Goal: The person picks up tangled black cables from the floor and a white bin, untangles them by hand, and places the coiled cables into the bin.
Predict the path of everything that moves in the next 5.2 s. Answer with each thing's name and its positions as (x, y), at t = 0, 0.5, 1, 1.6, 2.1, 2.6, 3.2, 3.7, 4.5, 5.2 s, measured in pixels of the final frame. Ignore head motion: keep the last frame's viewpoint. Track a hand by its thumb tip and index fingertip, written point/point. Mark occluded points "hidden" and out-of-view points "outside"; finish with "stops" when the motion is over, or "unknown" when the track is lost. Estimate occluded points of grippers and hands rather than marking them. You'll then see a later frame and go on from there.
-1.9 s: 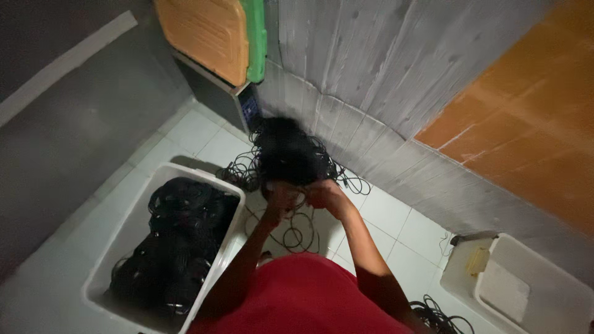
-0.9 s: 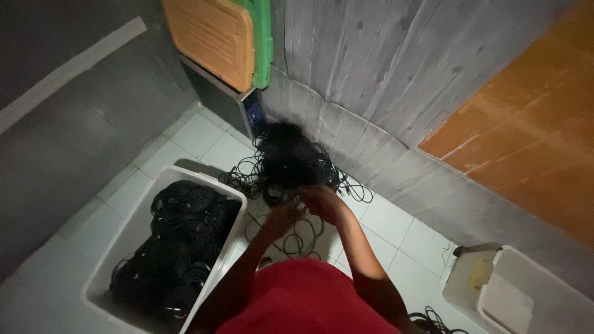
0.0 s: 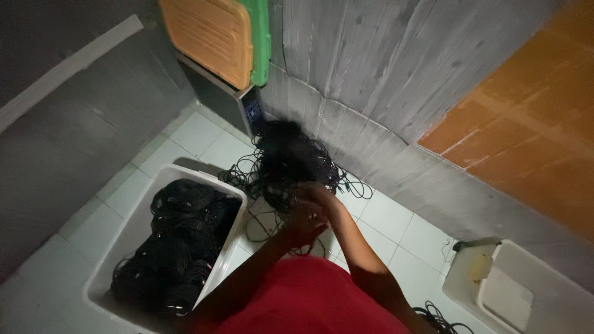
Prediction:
left hand: (324, 227)/(324, 209) (288, 185)/(285, 178) (318, 224)/(317, 215) (286, 169)/(292, 180) (310, 211)/(315, 210) (304, 204)/(307, 202) (293, 177)/(296, 177) (321, 238)/(321, 237) (321, 226)/(318, 225) (284, 186)/(283, 191)
right hand: (303, 182)/(294, 184) (308, 199)/(303, 197) (310, 180)/(298, 189) (304, 225)/(294, 225) (310, 180)/(306, 179) (317, 185)/(308, 190) (311, 207)/(304, 205) (315, 183)/(303, 192) (312, 184)/(298, 198) (318, 214)/(311, 219)

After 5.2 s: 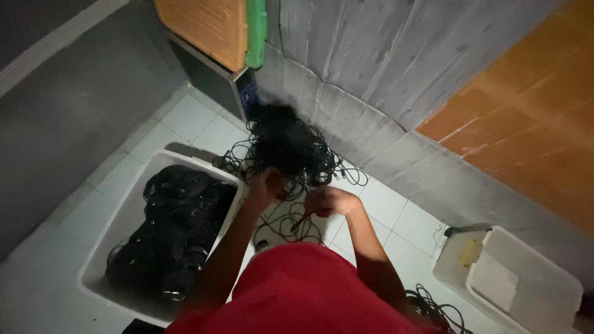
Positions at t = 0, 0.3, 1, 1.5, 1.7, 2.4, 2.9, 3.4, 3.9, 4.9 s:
left hand: (280, 173)/(279, 179) (296, 192)/(291, 195) (299, 208)/(291, 213) (260, 159)/(267, 175) (276, 166)/(288, 175) (281, 171)/(290, 170) (322, 231)/(322, 232) (289, 195)/(298, 194) (317, 235)/(323, 235) (309, 217)/(318, 226)
right hand: (314, 202)/(307, 206) (309, 197)/(306, 198) (320, 177)/(318, 172) (297, 215)/(288, 210) (298, 211)/(293, 209) (303, 217)/(303, 225) (328, 187)/(314, 191) (308, 236)/(306, 245) (313, 195)/(304, 201) (313, 204)/(305, 207)

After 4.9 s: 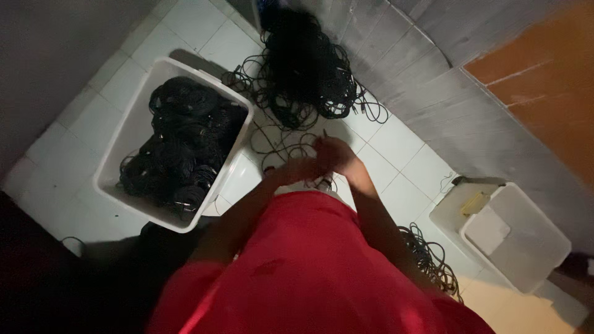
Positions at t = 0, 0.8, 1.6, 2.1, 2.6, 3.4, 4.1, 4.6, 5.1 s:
long black cable: (295, 152) (297, 152) (299, 153) (300, 157) (302, 151) (299, 152) (304, 161) (304, 154) (300, 152)
left hand: (319, 159)/(327, 168) (325, 177)/(332, 172) (325, 179)/(325, 179) (288, 118)/(299, 121) (332, 182)/(334, 182) (327, 159)/(330, 162) (319, 140)/(321, 145) (305, 115)/(310, 126) (333, 170)/(325, 175)
right hand: (324, 143)/(315, 145) (323, 130)/(311, 130) (322, 128)/(310, 133) (316, 170)/(311, 171) (326, 114)/(320, 118) (330, 122)/(311, 133) (324, 132)/(307, 148) (308, 164)/(301, 171) (310, 133)/(307, 125)

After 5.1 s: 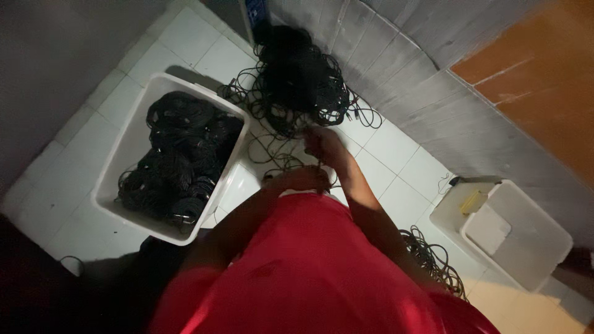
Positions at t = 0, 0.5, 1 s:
left hand: (328, 178)/(321, 183) (299, 140)/(298, 150) (306, 153)/(318, 158)
right hand: (305, 142)/(301, 135) (300, 164)/(295, 165) (301, 160)/(298, 165)

